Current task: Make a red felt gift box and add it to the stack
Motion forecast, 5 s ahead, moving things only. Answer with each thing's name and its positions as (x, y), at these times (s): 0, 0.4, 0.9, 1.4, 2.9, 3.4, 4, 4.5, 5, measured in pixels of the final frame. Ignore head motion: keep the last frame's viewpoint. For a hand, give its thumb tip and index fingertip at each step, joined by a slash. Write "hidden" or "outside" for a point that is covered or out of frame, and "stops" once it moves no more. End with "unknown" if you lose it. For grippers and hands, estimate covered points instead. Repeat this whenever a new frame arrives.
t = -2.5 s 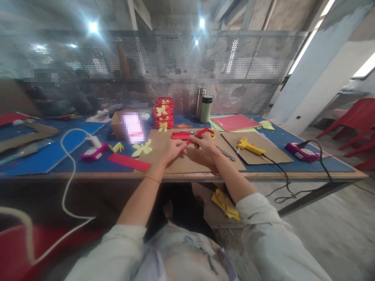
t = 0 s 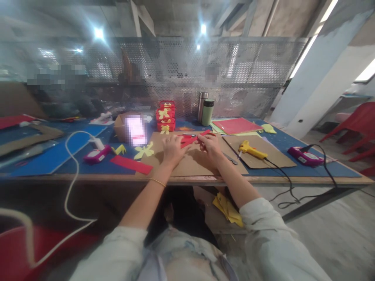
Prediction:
narrow red felt strip: (193, 140) (193, 139) (192, 150) stops
yellow hot glue gun: (251, 150) (251, 150) (251, 150) (248, 147) (218, 152) (219, 151) (219, 151) (224, 150) (225, 150)
left hand: (187, 144)/(183, 139) (185, 143)/(185, 147) (186, 149)/(185, 153) (186, 149)/(185, 154) (188, 152)/(197, 153) stops
right hand: (195, 133)/(199, 140) (193, 134)/(196, 140) (232, 146)/(229, 145) (248, 151)/(249, 149) (215, 153)/(215, 161) (217, 151)/(218, 161) (217, 151)/(218, 161) (222, 150)/(223, 160) (222, 150)/(224, 160)

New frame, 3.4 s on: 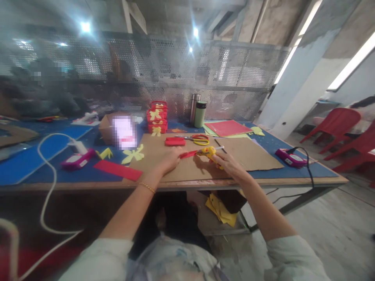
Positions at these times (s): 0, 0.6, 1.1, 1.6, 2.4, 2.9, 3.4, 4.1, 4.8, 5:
narrow red felt strip: (186, 155) (185, 155) (186, 154) (187, 155) (184, 157) (177, 158) (176, 158) (175, 158) (190, 154) (190, 155)
yellow hot glue gun: (212, 155) (211, 154) (216, 153) (217, 153) (202, 155) (188, 160) (180, 162) (163, 167) (160, 171) (158, 172)
left hand: (180, 157)/(189, 155) (179, 157)/(189, 155) (179, 156)/(189, 155) (179, 155)/(189, 155) (176, 156)/(180, 156) (166, 159)/(169, 161) (163, 160)/(166, 160) (159, 161)/(163, 164) stops
right hand: (209, 155)/(210, 164) (209, 154)/(211, 164) (214, 153)/(216, 163) (215, 153)/(216, 163) (202, 154)/(205, 164) (194, 157)/(198, 167) (192, 157)/(197, 167) (181, 159)/(188, 169) (180, 161)/(186, 172) (180, 162)/(187, 173)

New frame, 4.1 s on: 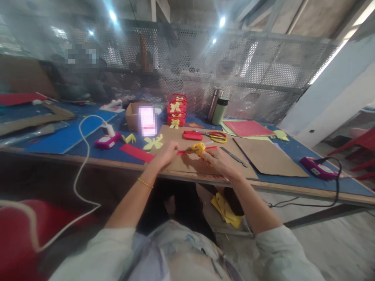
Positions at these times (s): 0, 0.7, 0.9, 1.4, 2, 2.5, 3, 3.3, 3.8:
narrow red felt strip: (190, 151) (206, 149) (206, 149) (206, 149) (207, 148) (191, 153) (195, 151) (200, 151) (202, 152)
yellow hot glue gun: (202, 151) (200, 152) (200, 152) (200, 153) (202, 152) (209, 153) (228, 147) (267, 147) (266, 153)
left hand: (175, 151)/(178, 154) (176, 154)/(180, 155) (177, 153)/(180, 155) (177, 153)/(180, 156) (177, 153)/(180, 157) (177, 154)/(182, 155) (179, 155)/(183, 157) (180, 154)/(184, 157) (185, 153)/(188, 156)
right hand: (199, 151)/(203, 162) (197, 153)/(201, 165) (198, 153)/(202, 165) (198, 154)/(201, 166) (200, 154)/(202, 165) (206, 153)/(208, 164) (228, 148)/(224, 158) (263, 148)/(262, 155) (259, 151)/(259, 147)

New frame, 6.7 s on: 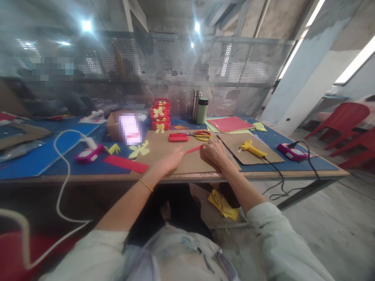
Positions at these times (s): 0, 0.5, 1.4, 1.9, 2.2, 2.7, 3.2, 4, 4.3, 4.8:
narrow red felt strip: (192, 150) (192, 150) (180, 155) (187, 150) (193, 151) (190, 152) (184, 155) stops
yellow hot glue gun: (252, 149) (252, 149) (252, 149) (252, 149) (252, 147) (251, 147) (201, 151) (194, 154) stops
left hand: (180, 155)/(184, 157) (183, 155)/(189, 153) (167, 155)/(167, 157) (174, 155)/(174, 157) (176, 156)/(177, 158) (166, 157)/(172, 158) (172, 157)/(175, 158) stops
right hand: (204, 148)/(202, 150) (201, 149)/(200, 152) (193, 150)/(189, 150) (205, 146)/(199, 146) (252, 150)/(251, 145) (250, 149)/(253, 150) (200, 152)/(200, 161) (192, 156)/(198, 166) stops

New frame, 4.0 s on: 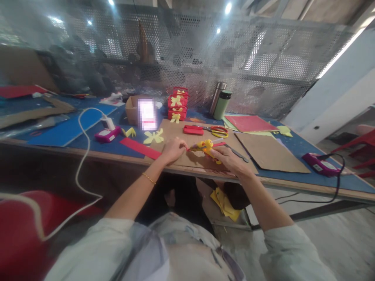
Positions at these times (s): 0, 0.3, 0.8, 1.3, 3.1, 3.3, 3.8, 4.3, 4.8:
narrow red felt strip: (195, 148) (195, 148) (195, 148) (195, 148) (193, 149) (193, 148) (209, 116) (214, 115) (206, 129)
yellow hot glue gun: (209, 148) (210, 149) (209, 148) (211, 148) (275, 153) stops
left hand: (184, 148)/(187, 149) (184, 149)/(187, 150) (184, 149)/(187, 149) (184, 149)/(187, 149) (181, 148)/(184, 149) (179, 145)/(183, 144) (191, 127)/(192, 128) unknown

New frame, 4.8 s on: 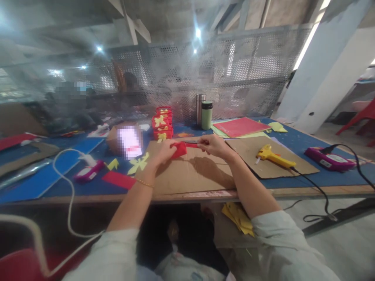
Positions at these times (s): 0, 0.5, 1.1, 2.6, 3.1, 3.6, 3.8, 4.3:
narrow red felt strip: (194, 145) (195, 140) (207, 151) (197, 136) (196, 145) (195, 148) (194, 148) (190, 149)
small red felt box: (179, 149) (182, 149) (186, 149) (184, 147) (183, 148) (186, 151) stops
left hand: (173, 148)/(180, 146) (186, 158)/(187, 140) (188, 157)/(189, 142) (189, 154)/(190, 140) (185, 154)/(186, 143) (188, 159)/(190, 147) (189, 160)/(191, 147) (186, 148)/(189, 149)
right hand: (195, 146)/(200, 149) (195, 140)/(200, 145) (193, 147)/(196, 148) (197, 138)/(201, 147) (202, 147)/(204, 152) (196, 148)/(201, 155) stops

